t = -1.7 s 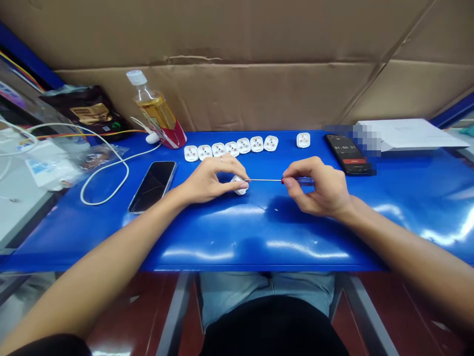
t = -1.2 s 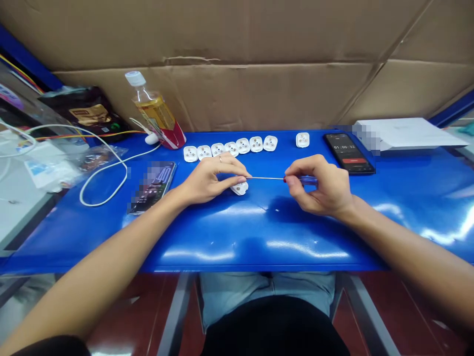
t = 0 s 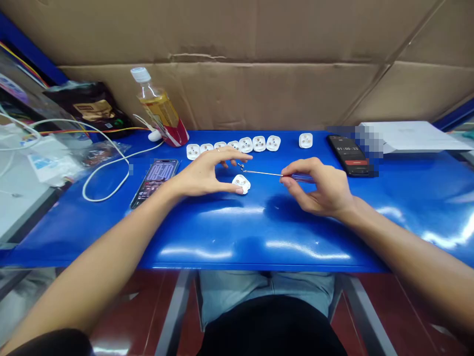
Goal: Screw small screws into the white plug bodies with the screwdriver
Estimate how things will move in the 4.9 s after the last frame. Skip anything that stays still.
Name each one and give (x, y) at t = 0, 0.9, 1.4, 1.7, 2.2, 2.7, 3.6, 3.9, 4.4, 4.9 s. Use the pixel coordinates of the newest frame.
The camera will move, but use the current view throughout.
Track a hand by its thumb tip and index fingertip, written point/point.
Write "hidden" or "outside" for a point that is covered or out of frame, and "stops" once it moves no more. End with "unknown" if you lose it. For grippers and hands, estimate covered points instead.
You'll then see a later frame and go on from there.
red-handled screwdriver: (280, 175) (276, 186) (276, 187) (276, 188) (277, 185) (277, 186) (280, 180) stops
left hand: (246, 193)/(254, 160) (244, 194)/(249, 180) (246, 193)/(248, 181) (246, 193)/(249, 180) (244, 193)/(251, 177) (244, 193)/(251, 177) (248, 180)/(249, 179) stops
right hand: (284, 181)/(282, 175) (279, 193)/(273, 187) (278, 193)/(271, 189) (279, 192)/(272, 188) (278, 191)/(272, 184) (280, 191)/(274, 186) (283, 186)/(280, 184) stops

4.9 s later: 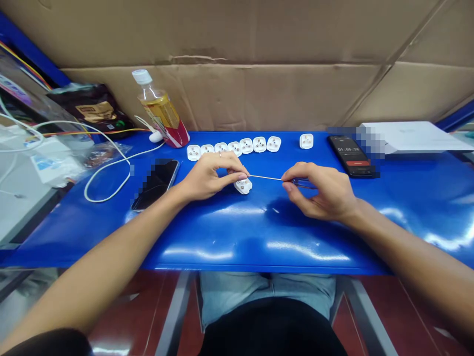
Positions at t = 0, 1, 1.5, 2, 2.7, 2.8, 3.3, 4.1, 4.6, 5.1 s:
red-handled screwdriver: (281, 179) (280, 180) (279, 182) (276, 187) stops
left hand: (248, 178)/(250, 179) (247, 180)/(249, 178) (248, 189)/(255, 177) (244, 196)/(245, 181) stops
right hand: (286, 185)/(282, 184) (284, 183)/(281, 184) (282, 184)/(279, 185) (279, 191)/(276, 190) stops

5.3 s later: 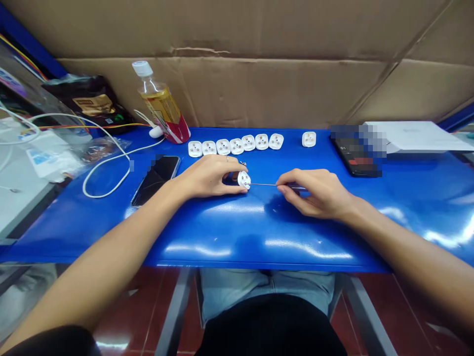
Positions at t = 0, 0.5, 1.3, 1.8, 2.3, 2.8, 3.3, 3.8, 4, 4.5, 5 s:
red-handled screwdriver: (280, 185) (280, 185) (281, 183) (280, 184) (283, 183) (282, 181) (284, 178) (279, 182) (281, 179) (287, 175) (288, 175)
left hand: (247, 192)/(248, 177) (247, 192)/(248, 178) (248, 193)/(253, 177) (247, 190)/(255, 174) (251, 192)/(254, 175) (252, 189)/(253, 174) (251, 190)/(257, 172) (252, 191)/(260, 170) (253, 190)/(260, 167) (255, 173)/(253, 176) (255, 174)/(256, 175)
right hand: (282, 189)/(279, 189) (281, 188)/(279, 188) (285, 188)/(281, 174) (282, 188)/(280, 178) (284, 189)/(283, 175) (285, 188)/(283, 178) (287, 179)/(284, 178) (279, 186)/(277, 186) (283, 182)/(282, 184) (290, 178)/(286, 180) (293, 177)/(290, 179)

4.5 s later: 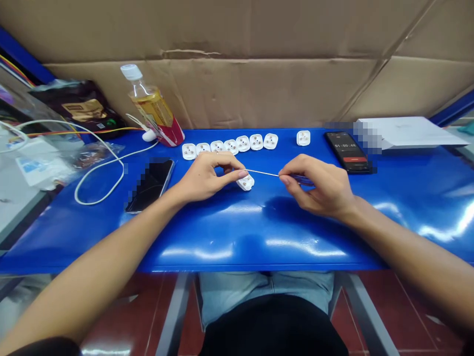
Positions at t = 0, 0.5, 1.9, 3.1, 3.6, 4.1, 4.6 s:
red-handled screwdriver: (279, 176) (280, 175) (263, 204) (281, 178) (282, 178) (281, 180) (278, 181)
left hand: (248, 175)/(246, 178) (248, 176)/(249, 176) (241, 162)/(241, 161) (249, 175)/(244, 174) (250, 167)/(241, 173) (251, 174)/(240, 177) (246, 192)/(248, 165)
right hand: (282, 179)/(279, 180) (285, 178)/(283, 180) (265, 208)/(265, 208) (282, 185)/(279, 185) (283, 184)/(283, 184) (274, 191)/(278, 175) (275, 185)/(268, 182)

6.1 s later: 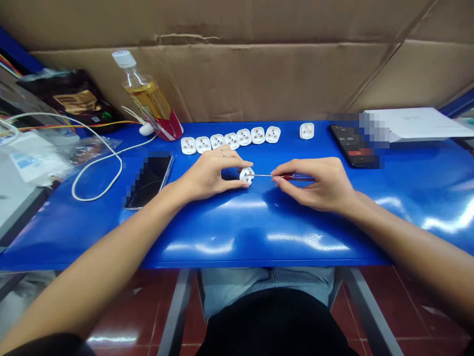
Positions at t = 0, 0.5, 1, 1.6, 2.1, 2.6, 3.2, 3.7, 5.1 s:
left hand: (250, 187)/(256, 169) (252, 188)/(255, 169) (253, 188)/(256, 169) (249, 189)/(257, 171) (252, 189)/(257, 169) (254, 188)/(257, 171) (254, 190)/(262, 172) (257, 190)/(260, 172) (258, 192)/(261, 172)
right hand: (278, 179)/(272, 180) (279, 177)/(275, 182) (277, 180)/(276, 182) (277, 184)/(277, 187) (277, 184)/(281, 189) (283, 179)/(276, 181) (285, 181)/(275, 185) (282, 181)/(282, 187) (294, 175)/(289, 169)

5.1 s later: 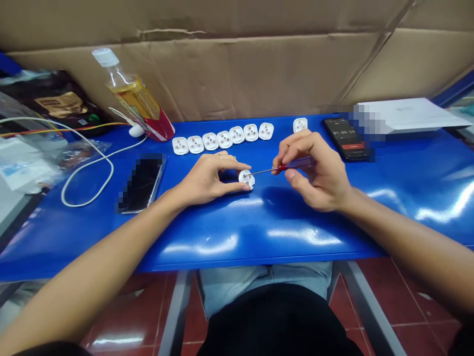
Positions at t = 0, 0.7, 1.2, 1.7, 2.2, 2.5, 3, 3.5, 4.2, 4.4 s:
red-handled screwdriver: (279, 169) (279, 163) (281, 165) (280, 167) (277, 168) (276, 170) (275, 151) (264, 160) stops
white plug body: (247, 180) (245, 178) (246, 180) (245, 180) (243, 179) (243, 179) (229, 176) stops
left hand: (251, 190)/(253, 170) (250, 187)/(251, 169) (251, 188)/(250, 171) (250, 189)/(248, 171) (249, 189)/(246, 173) (249, 190)/(247, 173) (233, 185)/(235, 170) (231, 183)/(232, 164) (234, 160)/(233, 153) (234, 159)/(234, 156)
right hand: (285, 173)/(280, 166) (281, 162)/(279, 155) (282, 158)/(281, 153) (282, 159)/(281, 156) (276, 164)/(281, 160) (274, 174)/(277, 164) (279, 156)/(280, 154) (265, 164)/(263, 162) stops

